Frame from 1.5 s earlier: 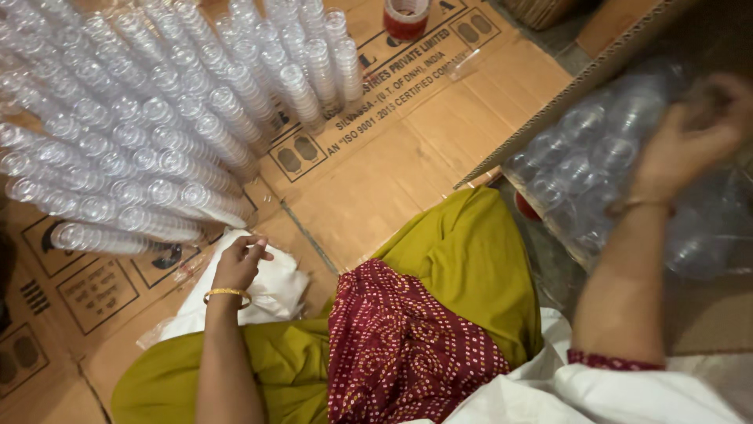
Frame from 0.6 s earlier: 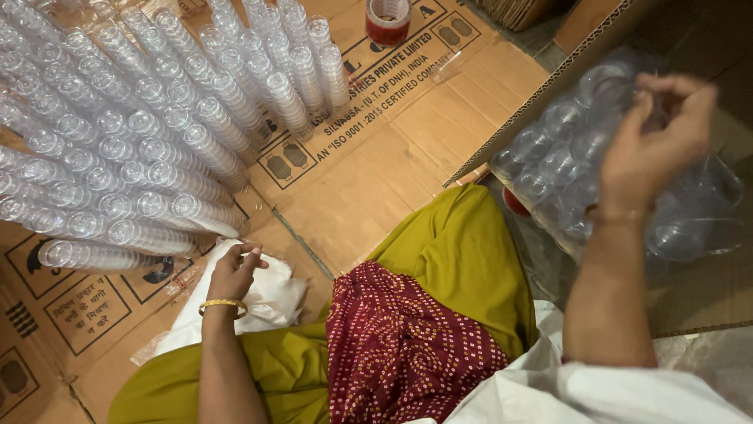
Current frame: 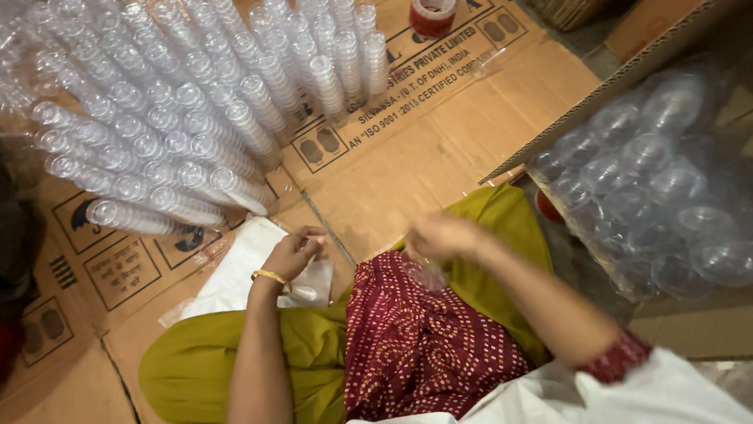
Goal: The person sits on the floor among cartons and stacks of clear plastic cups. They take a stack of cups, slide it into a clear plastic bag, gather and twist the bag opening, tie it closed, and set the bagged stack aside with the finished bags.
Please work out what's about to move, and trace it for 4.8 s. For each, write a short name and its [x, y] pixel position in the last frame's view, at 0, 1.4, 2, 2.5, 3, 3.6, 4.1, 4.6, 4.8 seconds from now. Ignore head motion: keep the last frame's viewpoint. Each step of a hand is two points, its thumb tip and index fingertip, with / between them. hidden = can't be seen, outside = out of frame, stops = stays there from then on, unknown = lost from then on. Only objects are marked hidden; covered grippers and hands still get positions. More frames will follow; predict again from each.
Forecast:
stack of clear plastic cups: [240, 192] [376, 217] [379, 211] [382, 205] [382, 205] [382, 205] [382, 205] [370, 208] [368, 207]
clear plastic bag: hidden hidden hidden [366, 262] [371, 259] [383, 241] [382, 218] [368, 222] [365, 220]
clear plastic bag: hidden hidden hidden hidden hidden hidden [384, 271] [286, 215] [272, 215]
left hand: [318, 243]/[321, 236] [385, 231]/[367, 207] [363, 221]/[352, 204] [342, 203]/[352, 198] [367, 227]/[368, 224] [369, 209]/[376, 218] [371, 215]/[368, 215] [227, 215]/[191, 226] [230, 208]/[185, 224]
right hand: [408, 235]/[404, 236] [365, 184]/[363, 176] [348, 187]/[357, 181] [372, 248]/[373, 230] [390, 227]/[385, 225] [400, 202]/[396, 205] [399, 195]/[399, 201] [377, 234]/[375, 202] [373, 232]/[373, 201]

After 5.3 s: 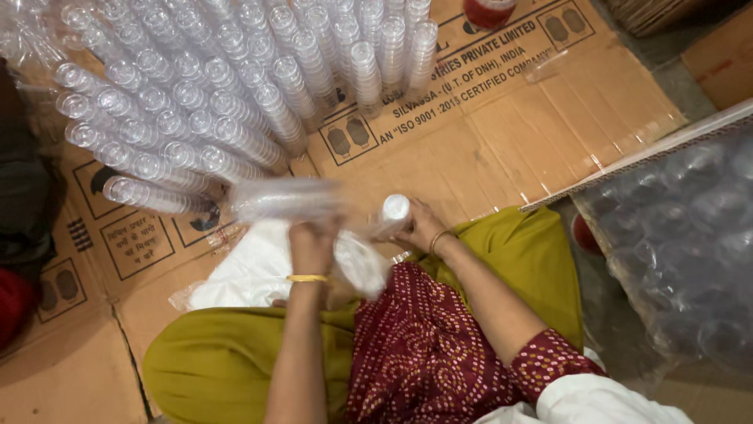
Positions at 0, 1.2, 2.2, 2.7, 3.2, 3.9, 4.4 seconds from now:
stack of clear plastic cups: [394, 216] hidden [397, 233] stops
stack of clear plastic cups: [286, 200] hidden [407, 192] stops
clear plastic bag: [388, 221] hidden [389, 239] [389, 239] hidden hidden hidden
clear plastic bag: [359, 261] [373, 275] [376, 294] [394, 293] [403, 288] [411, 283] [415, 278]
left hand: [338, 219]/[323, 213] [401, 228]/[383, 209] [375, 234]/[373, 241] [396, 254]/[404, 245] [391, 242]/[395, 230] [394, 235]/[396, 234] [387, 231]/[395, 223]
right hand: [394, 236]/[396, 205] [366, 189]/[384, 176] [449, 237]/[443, 224] [414, 260]/[411, 252] [422, 248]/[415, 241] [430, 248]/[427, 244] [434, 240]/[422, 233]

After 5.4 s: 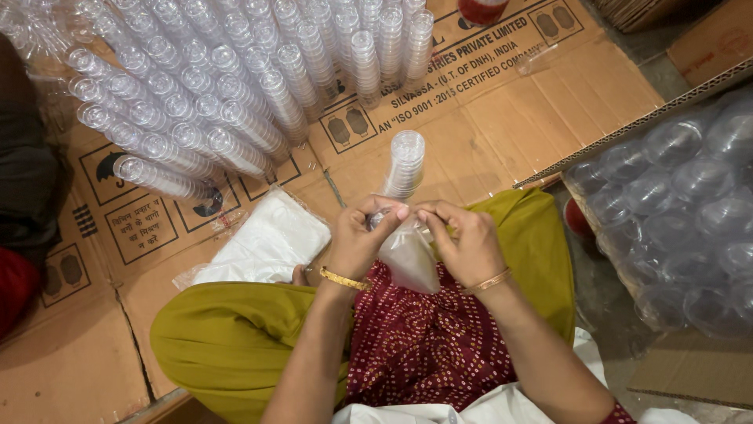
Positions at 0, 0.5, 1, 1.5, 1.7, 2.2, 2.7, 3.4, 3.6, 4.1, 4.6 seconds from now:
stack of clear plastic cups: [395, 196] [395, 196] [395, 196] [408, 178] [512, 185] outside hidden hidden hidden hidden hidden
stack of clear plastic cups: [405, 161] [405, 161] [405, 161] [434, 127] [598, 134] outside outside hidden hidden hidden hidden
stack of clear plastic cups: [240, 152] [240, 152] [240, 152] [240, 152] [240, 152] [240, 152] [240, 152] [238, 152] [238, 151] [370, 193] [368, 189]
clear plastic bag: hidden hidden hidden [403, 189] [485, 196] hidden hidden hidden hidden hidden hidden
clear plastic bag: [407, 251] [413, 248] [403, 180] [422, 150] [543, 164] outside outside hidden hidden hidden hidden
clear plastic bag: hidden hidden [399, 246] [382, 239] [373, 249] [378, 251] [378, 251] [298, 210] [301, 204] [366, 247] [360, 244]
left hand: [402, 214]/[403, 213] [392, 204]/[406, 210] [379, 184]/[385, 182] [366, 177]/[369, 181] [358, 189]/[361, 186] [363, 194]/[368, 193] [361, 193]/[366, 192] [272, 165]/[236, 158] [275, 164]/[227, 156] [378, 205]/[350, 171] [355, 197]/[349, 194]
right hand: [424, 213]/[419, 208] [445, 178]/[435, 179] [418, 184]/[417, 183] [391, 215]/[400, 207] [433, 238]/[441, 230] outside outside [400, 230]/[395, 225] [406, 226]/[402, 221] [364, 160]/[369, 145] [354, 176]/[356, 169]

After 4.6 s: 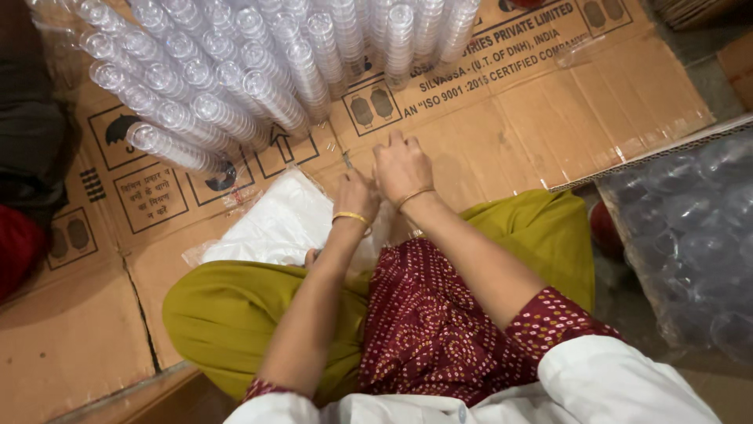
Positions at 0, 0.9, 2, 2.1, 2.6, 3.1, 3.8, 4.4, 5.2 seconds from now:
stack of clear plastic cups: [396, 180] [398, 173] [398, 173] [398, 173] [398, 173] [395, 177] [419, 177] [439, 180] [437, 191]
stack of clear plastic cups: [277, 104] [277, 104] [277, 104] [277, 104] [277, 104] [277, 104] [363, 114] [441, 144] [442, 144]
clear plastic bag: [376, 233] [398, 222] [402, 216] [402, 216] [396, 190] [392, 185] [412, 187] hidden hidden
clear plastic bag: hidden hidden hidden hidden hidden [353, 201] [361, 209] [375, 238] [381, 243]
left hand: [376, 184]/[369, 180] [385, 185]/[385, 183] [394, 178]/[396, 173] [395, 178]/[395, 177] [364, 162]/[376, 167] [330, 151]/[313, 152] [391, 168]/[373, 141] [431, 196]/[412, 139] [426, 184]/[420, 138]
right hand: [379, 163]/[381, 156] [405, 192]/[402, 186] [414, 190]/[413, 188] [414, 192]/[410, 191] [415, 147]/[411, 149] [415, 192]/[419, 167] [407, 204]/[412, 172] [420, 175]/[436, 123] [417, 170]/[436, 127]

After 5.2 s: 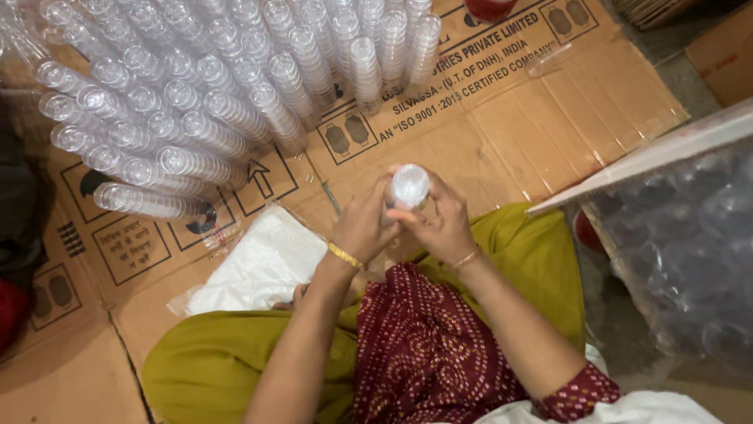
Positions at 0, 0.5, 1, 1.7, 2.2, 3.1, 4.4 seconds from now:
stack of clear plastic cups: [403, 248] [402, 253] [402, 253] [402, 253] [402, 253] outside hidden
stack of clear plastic cups: [407, 191] [405, 211] [405, 211] [405, 211] [405, 211] outside hidden
clear plastic bag: hidden [397, 248] hidden hidden hidden [743, 306] hidden
clear plastic bag: [361, 286] [364, 292] [403, 300] [408, 267] [394, 201] outside hidden
clear plastic bag: hidden hidden hidden hidden [410, 259] [408, 268] [367, 224]
left hand: [402, 218]/[392, 173] [359, 217]/[351, 197] [396, 253]/[404, 233] [369, 220]/[381, 226] [373, 195]/[373, 188] [402, 234]/[408, 225] [327, 171]/[312, 164]
right hand: [388, 212]/[403, 167] [436, 213]/[452, 166] [417, 263]/[415, 249] [442, 205]/[436, 201] [414, 191]/[415, 191] [697, 310]/[693, 296] outside

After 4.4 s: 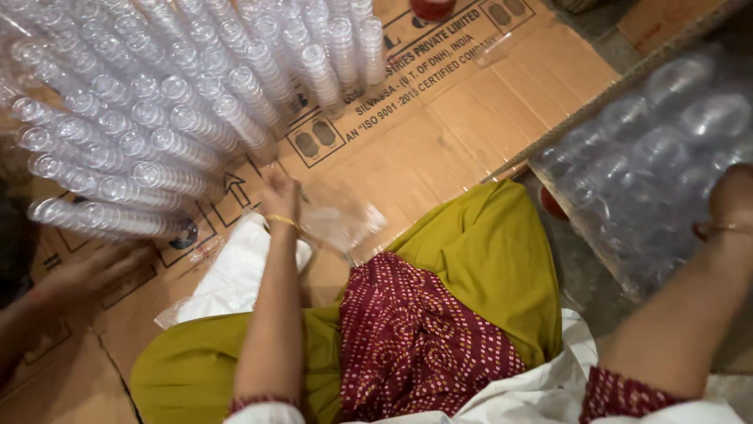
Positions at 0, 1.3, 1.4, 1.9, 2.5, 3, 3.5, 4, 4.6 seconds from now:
stack of clear plastic cups: [246, 130] [386, 192] stops
clear plastic bag: [341, 219] hidden hidden [385, 230] [406, 232] [382, 205] [382, 201] [379, 212] [385, 199]
left hand: [296, 173]/[282, 168] [393, 202]/[380, 180] [393, 202]/[381, 181] [368, 209]/[351, 196] [390, 228]/[394, 221] [360, 192]/[364, 192] [351, 195]/[364, 177] [366, 203]/[375, 202] [366, 200]/[372, 210]
right hand: [718, 172]/[737, 170] [368, 198]/[378, 177] [367, 198]/[378, 176] [412, 200]/[419, 181] [415, 208]/[413, 206] [397, 164]/[398, 164] [407, 161]/[406, 162] [394, 186]/[394, 184] [396, 176]/[392, 176]

